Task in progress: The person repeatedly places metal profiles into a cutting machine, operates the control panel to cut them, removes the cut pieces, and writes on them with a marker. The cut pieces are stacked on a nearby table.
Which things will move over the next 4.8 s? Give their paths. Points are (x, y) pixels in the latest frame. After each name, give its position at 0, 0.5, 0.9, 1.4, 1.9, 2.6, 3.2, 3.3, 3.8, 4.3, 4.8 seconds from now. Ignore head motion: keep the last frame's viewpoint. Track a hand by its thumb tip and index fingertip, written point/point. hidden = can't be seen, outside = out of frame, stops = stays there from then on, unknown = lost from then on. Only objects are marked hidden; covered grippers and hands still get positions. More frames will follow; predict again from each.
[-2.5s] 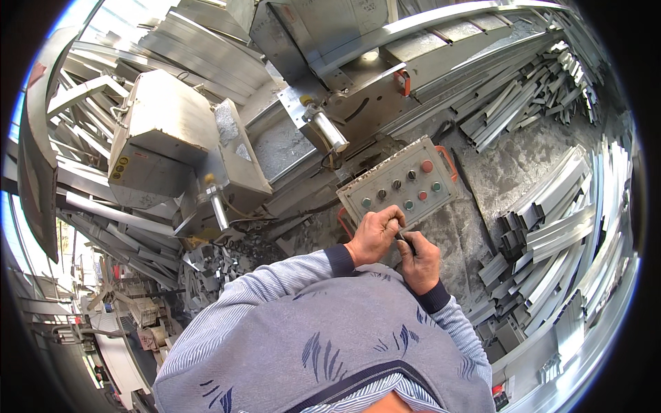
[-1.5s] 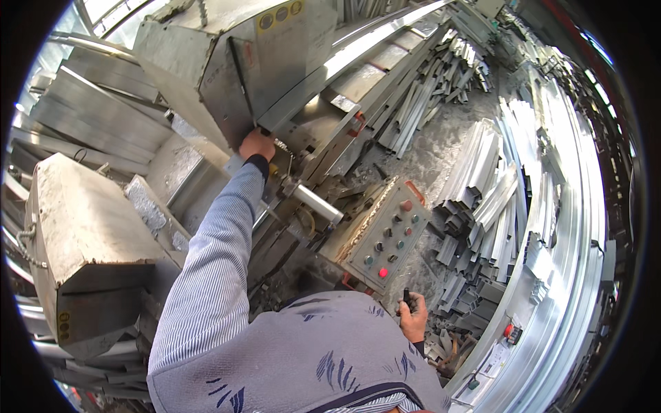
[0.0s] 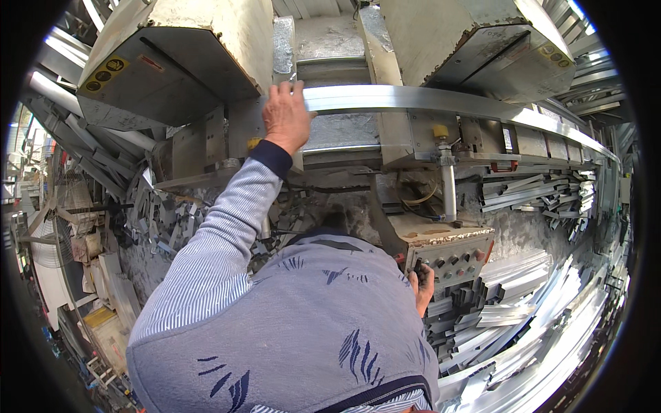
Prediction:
pair of short aluminium profiles: (398, 98) (391, 97) (350, 95) (331, 92) (327, 93) (322, 93) stops
pair of long aluminium profiles: (537, 120) (529, 115) (533, 122) (534, 124) (531, 121) (529, 127) (527, 126) (527, 127) (525, 128) stops
black marker pen: (420, 273) (421, 283) (424, 275) (422, 277) (423, 270) (420, 258) (437, 268) (446, 272) hidden hidden hidden
left hand: (315, 113)/(304, 85) (377, 106)/(379, 90) (329, 97)/(332, 87) (310, 95)/(313, 83) (312, 95)/(315, 84) (314, 95)/(317, 78) (315, 93)/(319, 77) (315, 92)/(319, 77) (318, 87)/(321, 76) stops
right hand: (413, 272)/(420, 265) (413, 281)/(420, 276) (414, 274)/(422, 266) (413, 276)/(418, 269) (414, 271)/(419, 263) (413, 259)/(414, 252) (430, 268)/(434, 259) (438, 271)/(443, 261) (446, 274)/(450, 271) (445, 276)/(448, 278) (440, 279)/(447, 280)

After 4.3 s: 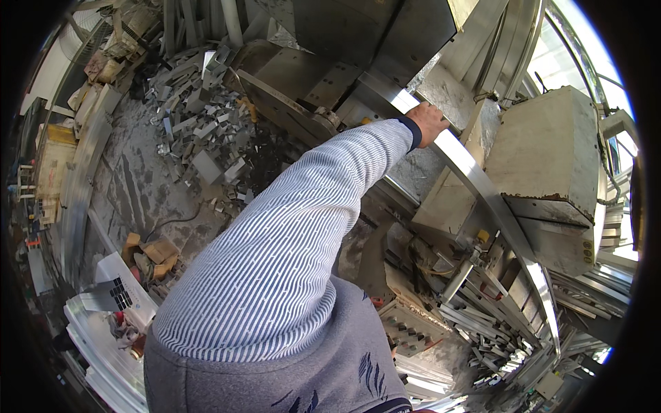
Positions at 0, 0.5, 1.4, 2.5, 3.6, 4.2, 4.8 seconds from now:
pair of long aluminium profiles: (537, 277) (535, 279) (545, 289) (544, 363) stops
left hand: (432, 130)/(440, 123) (435, 129)/(441, 123) (422, 129)/(434, 121) (393, 174)/(413, 155) (297, 261)/(297, 249) (286, 255)/(285, 242) (288, 270)/(287, 257)
right hand: (385, 338)/(385, 342) (382, 339)/(387, 343) (382, 335)/(383, 340) (395, 340)/(409, 341) (400, 337)/(406, 332) (393, 340)/(409, 333) (394, 344)/(414, 335)

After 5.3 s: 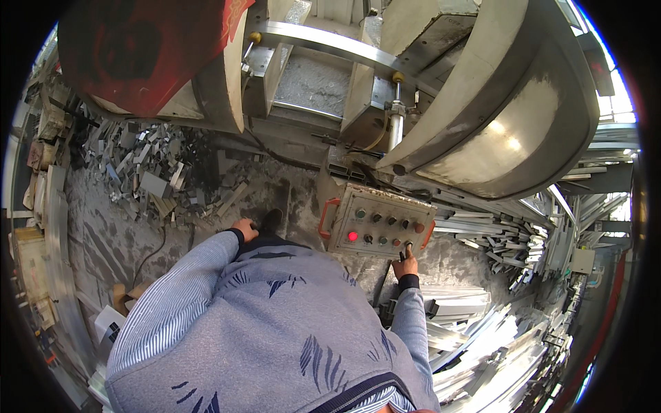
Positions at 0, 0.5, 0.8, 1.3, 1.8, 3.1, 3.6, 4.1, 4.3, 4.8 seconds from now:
black marker pen: (402, 256) (402, 258) (402, 258) (403, 258) (402, 258) (394, 255) (391, 250) (388, 262) (357, 285) (360, 283)
left hand: (257, 234)/(253, 226) (254, 232)/(250, 226) (257, 233)/(252, 226) (257, 233)/(252, 226) (256, 232)/(252, 225) (247, 238)/(244, 231) (247, 247)/(243, 238) (247, 245)/(250, 242) stops
right hand: (397, 261)/(409, 242) (397, 262)/(410, 243) (397, 262)/(410, 242) (397, 263)/(410, 243) (396, 262)/(409, 243) (393, 261)/(408, 241) (390, 257)/(406, 240) (381, 264)/(393, 254) (351, 286)/(357, 283) (355, 284)/(357, 283)

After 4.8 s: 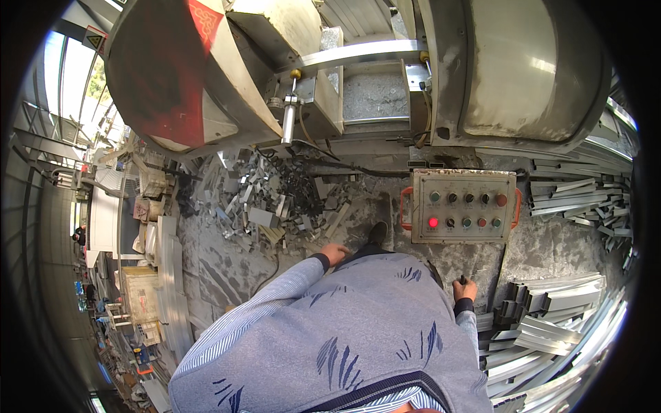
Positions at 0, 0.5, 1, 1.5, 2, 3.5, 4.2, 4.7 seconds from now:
pair of short aluminium profiles: (357, 53) (357, 53) (357, 53) (357, 53) (365, 55) (371, 303) (391, 330) (382, 347)
black marker pen: (463, 281) (459, 230) (456, 224) (458, 238) (430, 309) hidden hidden (355, 307)
left hand: (342, 255)/(348, 253) (340, 261)/(341, 255) (336, 264)/(337, 260) (341, 227)/(343, 223) (360, 75)/(358, 52) (305, 274)/(338, 276) (361, 284)/(370, 287) (374, 305)/(372, 302)
right hand: (456, 282)/(460, 282) (447, 227)/(446, 233) (445, 219)/(443, 227) (447, 234)/(448, 239) (428, 308)/(431, 305) (339, 287)/(348, 288) (353, 293)/(360, 285) (349, 304)/(358, 307)

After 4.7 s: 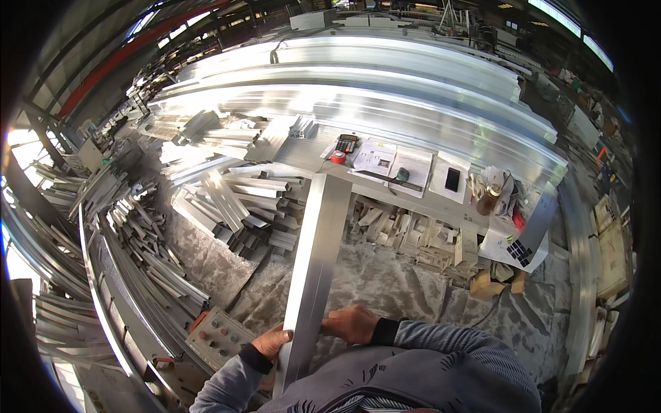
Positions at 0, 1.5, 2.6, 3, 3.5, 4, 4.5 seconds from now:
pair of short aluminium profiles: (313, 284) (230, 271) (318, 328) (325, 329) (330, 329) (331, 330) (326, 328)
black marker pen: (324, 328) (436, 293) (376, 312) (374, 306) (383, 297) (386, 295) (386, 304)
black marker cap: hidden hidden (327, 284) (332, 285) stops
left hand: (288, 335)/(311, 327) (274, 311)/(263, 293) (371, 308)/(370, 296) (377, 299)/(370, 290) (380, 304)/(364, 288) (385, 310)/(361, 289) (372, 317)/(369, 310)
right hand: (326, 333)/(324, 327) (433, 300)/(427, 291) (370, 314)/(359, 307) (362, 308)/(356, 302) (370, 298)/(365, 295) (375, 296)/(372, 295) (376, 306)/(371, 304)

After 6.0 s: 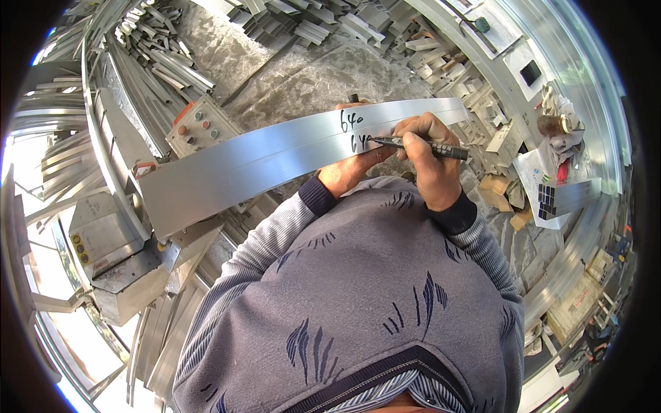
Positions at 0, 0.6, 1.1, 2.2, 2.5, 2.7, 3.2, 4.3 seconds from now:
pair of short aluminium profiles: (318, 142) (315, 140) (317, 137) (326, 111) (360, 90) (413, 91) (569, 217) (570, 208)
black marker pen: (421, 147) (419, 148) (410, 149) (473, 154) (477, 206) (459, 239) (525, 258) (544, 223)
black marker cap: (353, 98) (353, 98) (355, 96) (373, 94) hidden hidden hidden hidden
left hand: (389, 159)/(391, 147) (384, 159)/(387, 148) (377, 157)/(381, 142) (387, 152)/(389, 134) (384, 131)/(390, 118) (422, 115)/(426, 102) (414, 110)/(411, 110) (427, 129)/(423, 127)
right hand: (407, 136)/(403, 139) (403, 137)/(399, 138) (394, 144)/(390, 139) (452, 154)/(461, 135) (452, 215)/(473, 191) (435, 239)/(459, 225) (527, 246)/(525, 245) (551, 214)/(545, 215)

